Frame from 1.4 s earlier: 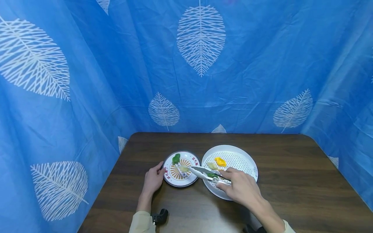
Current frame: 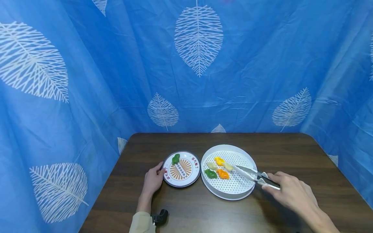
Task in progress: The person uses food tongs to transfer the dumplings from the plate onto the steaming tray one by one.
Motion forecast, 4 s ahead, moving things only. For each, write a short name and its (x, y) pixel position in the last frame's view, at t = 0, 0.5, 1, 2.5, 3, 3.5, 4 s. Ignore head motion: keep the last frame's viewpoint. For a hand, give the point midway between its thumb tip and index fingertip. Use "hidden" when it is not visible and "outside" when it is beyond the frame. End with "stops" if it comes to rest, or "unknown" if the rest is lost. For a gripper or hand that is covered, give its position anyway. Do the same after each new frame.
metal food tongs: (256, 177) (257, 178) (255, 175) (203, 162) (196, 160) (192, 160) (190, 161)
right hand: (266, 181) (267, 182) (266, 180) (213, 165) (204, 164) (198, 162) (197, 163)

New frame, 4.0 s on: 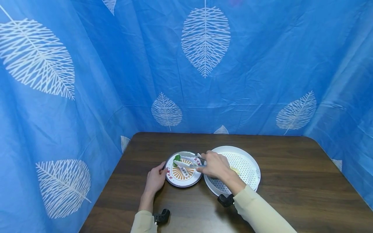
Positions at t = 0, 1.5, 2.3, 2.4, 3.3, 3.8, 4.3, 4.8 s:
metal food tongs: (194, 161) (203, 168) (208, 172) (208, 173) (196, 182) (198, 182) (206, 177) (227, 174)
green dumpling: (177, 160) (184, 167) (180, 177) (180, 177) (180, 177) (178, 178) (185, 173) (203, 167)
right hand: (200, 164) (213, 172) (218, 177) (217, 178) (205, 186) (206, 186) (215, 183) (237, 180)

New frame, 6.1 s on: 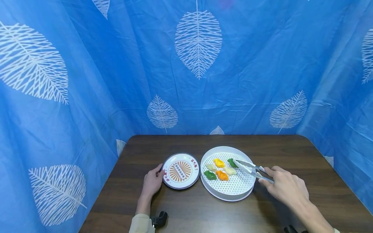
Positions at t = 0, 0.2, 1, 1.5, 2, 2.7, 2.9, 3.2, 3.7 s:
metal food tongs: (254, 170) (253, 170) (246, 172) (221, 176) (197, 182) (189, 184) (189, 184) (186, 187) (186, 187)
right hand: (264, 176) (263, 176) (257, 179) (230, 187) (206, 194) (195, 195) stops

